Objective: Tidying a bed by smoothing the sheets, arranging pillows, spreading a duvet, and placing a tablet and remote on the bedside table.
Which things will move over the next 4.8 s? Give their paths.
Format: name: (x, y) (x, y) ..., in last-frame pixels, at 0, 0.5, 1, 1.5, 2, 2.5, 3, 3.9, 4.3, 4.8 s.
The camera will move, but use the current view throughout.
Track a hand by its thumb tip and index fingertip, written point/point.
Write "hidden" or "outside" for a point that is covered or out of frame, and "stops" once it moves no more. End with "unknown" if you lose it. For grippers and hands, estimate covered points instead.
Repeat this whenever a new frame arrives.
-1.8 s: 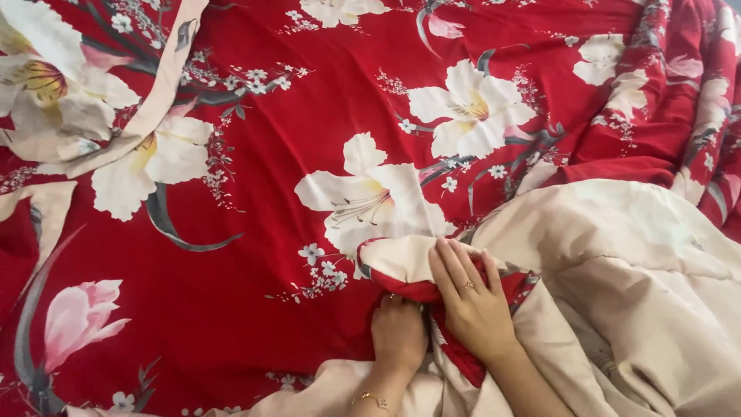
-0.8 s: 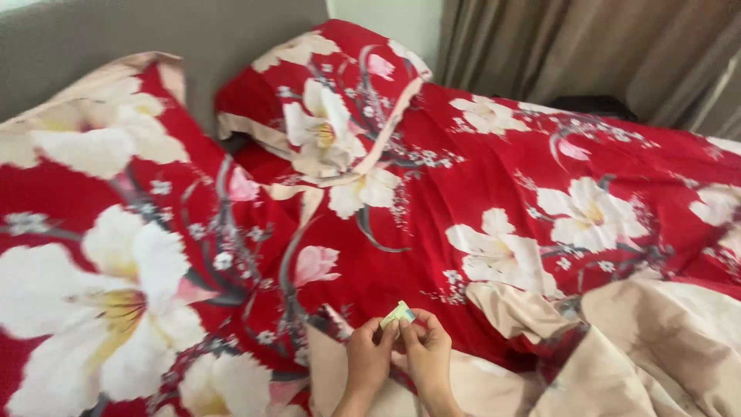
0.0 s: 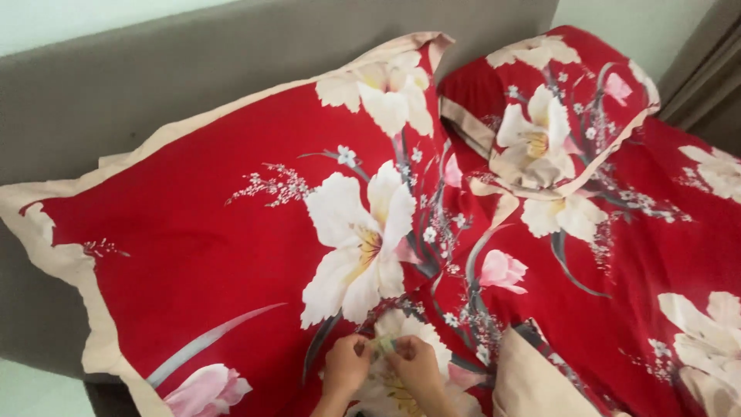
red floral duvet with beige underside: (706, 388) (706, 388) (706, 388) (706, 388) outside outside hidden hidden hidden hidden
small green packet: (384, 345) (384, 360) (384, 376) hidden hidden hidden hidden hidden hidden hidden
left hand: (370, 346)/(376, 347) (394, 351)/(394, 345) (512, 353)/(514, 353) outside outside outside outside outside outside outside
right hand: (392, 355)/(392, 348) (415, 365)/(414, 354) (517, 359)/(514, 354) outside outside outside outside unknown

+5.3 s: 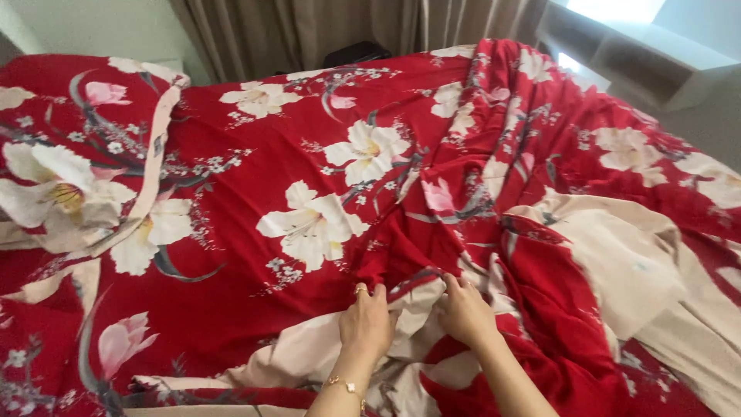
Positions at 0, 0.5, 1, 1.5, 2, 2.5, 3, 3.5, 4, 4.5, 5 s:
red floral duvet with beige underside: (521, 272) (492, 259) (456, 237) (424, 224) (411, 238) (406, 244) (383, 224) (363, 219) (380, 220) (358, 222) (407, 236)
left hand: (398, 311)/(380, 293) (369, 300)/(363, 264) (404, 282)/(337, 250) (298, 265)/(290, 268) (305, 305)/(316, 279) (283, 285)/(293, 264) (248, 242)/(236, 234) (254, 248)/(234, 240) (259, 259)/(264, 247) (211, 193)/(198, 164) (254, 283)/(238, 248)
right hand: (443, 308)/(447, 280) (411, 300)/(443, 282) (371, 222)/(382, 227) (333, 294)/(326, 242) (319, 294)/(303, 260) (329, 330)/(314, 273) (275, 172)/(286, 138) (254, 220)/(264, 185) (306, 267)/(304, 255) (283, 208)/(297, 179) (326, 264)/(327, 225)

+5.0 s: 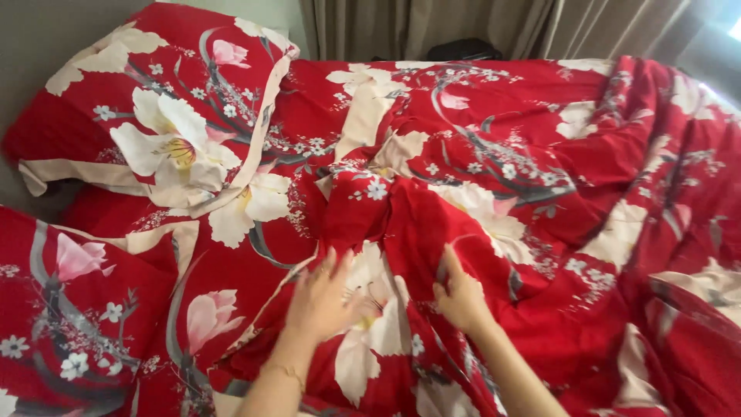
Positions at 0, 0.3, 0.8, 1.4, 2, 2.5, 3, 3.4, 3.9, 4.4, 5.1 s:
red floral duvet with beige underside: (521, 266) (521, 266) (588, 327) (673, 375) (671, 381) (640, 381) (628, 373) (671, 402) outside outside outside
left hand: (363, 294)/(351, 250) (439, 352)/(430, 300) (578, 412)/(559, 353) outside outside outside outside outside outside outside outside
right hand: (438, 288)/(445, 244) (473, 337)/(478, 288) outside/(712, 376) outside outside outside outside outside outside outside outside

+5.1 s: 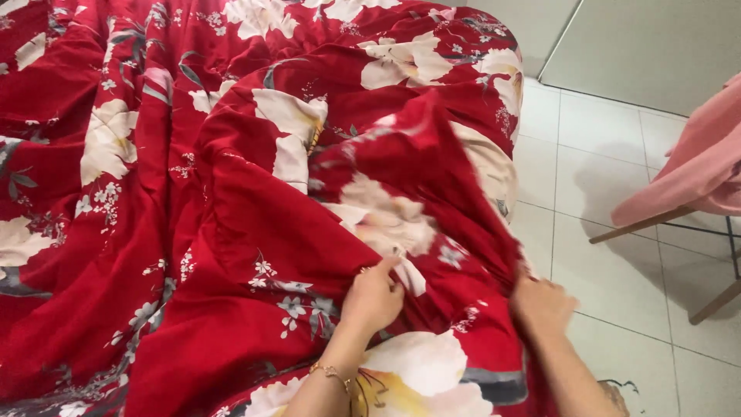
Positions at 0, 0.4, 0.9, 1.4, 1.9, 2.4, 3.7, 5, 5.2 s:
red floral duvet with beige underside: (243, 220) (247, 220) (246, 209) (246, 209) (244, 212) (247, 217) (143, 244) (32, 270) (23, 266)
left hand: (400, 286)/(403, 264) (352, 260)/(351, 217) (342, 258)/(344, 217) (327, 251)/(332, 247) (371, 274)/(377, 264) (322, 258)/(311, 216) (204, 304)/(172, 259) outside outside
right hand: (527, 284)/(519, 277) (486, 260)/(503, 231) (481, 245)/(472, 226) (462, 215)/(478, 193) (467, 236)/(457, 214) (515, 259)/(515, 252) (330, 262)/(322, 224) outside outside

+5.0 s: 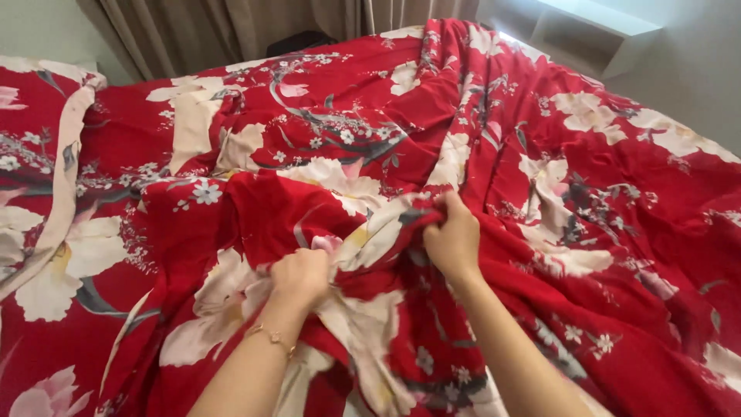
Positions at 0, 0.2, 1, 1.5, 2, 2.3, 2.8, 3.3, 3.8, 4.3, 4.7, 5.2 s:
red floral duvet with beige underside: (428, 237) (431, 234) (438, 256) (443, 281) (445, 308) (451, 312) (457, 309) (453, 307) (450, 302) (452, 295) stops
left hand: (323, 286)/(314, 269) (277, 214)/(270, 218) (342, 330)/(336, 310) (406, 371)/(394, 344) (407, 415)/(395, 412) outside outside outside outside (319, 403)/(305, 406) outside outside
right hand: (435, 224)/(430, 210) (403, 252)/(409, 216) (453, 335)/(451, 332) (440, 372)/(444, 339) outside outside outside outside outside outside/(445, 405) outside outside

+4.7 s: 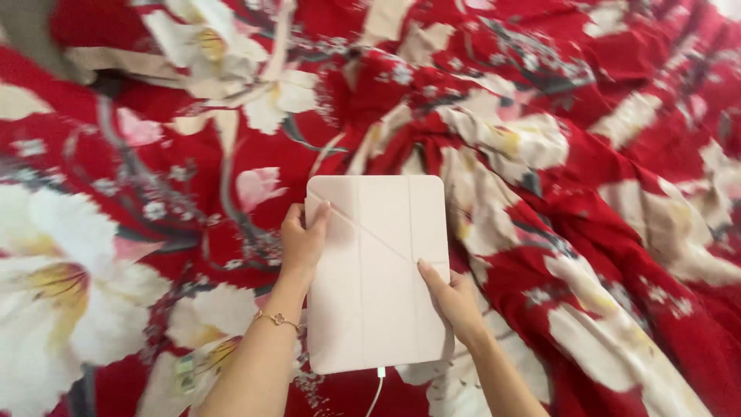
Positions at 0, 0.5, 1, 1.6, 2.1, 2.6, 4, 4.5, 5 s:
tablet in pink case: (377, 273) (195, 311) outside outside outside outside outside outside outside
left hand: (325, 207)/(318, 214) (145, 249)/(150, 264) outside outside outside outside unknown
right hand: (411, 262)/(415, 282) (288, 240)/(307, 273) (81, 314)/(138, 339) outside outside outside outside outside outside

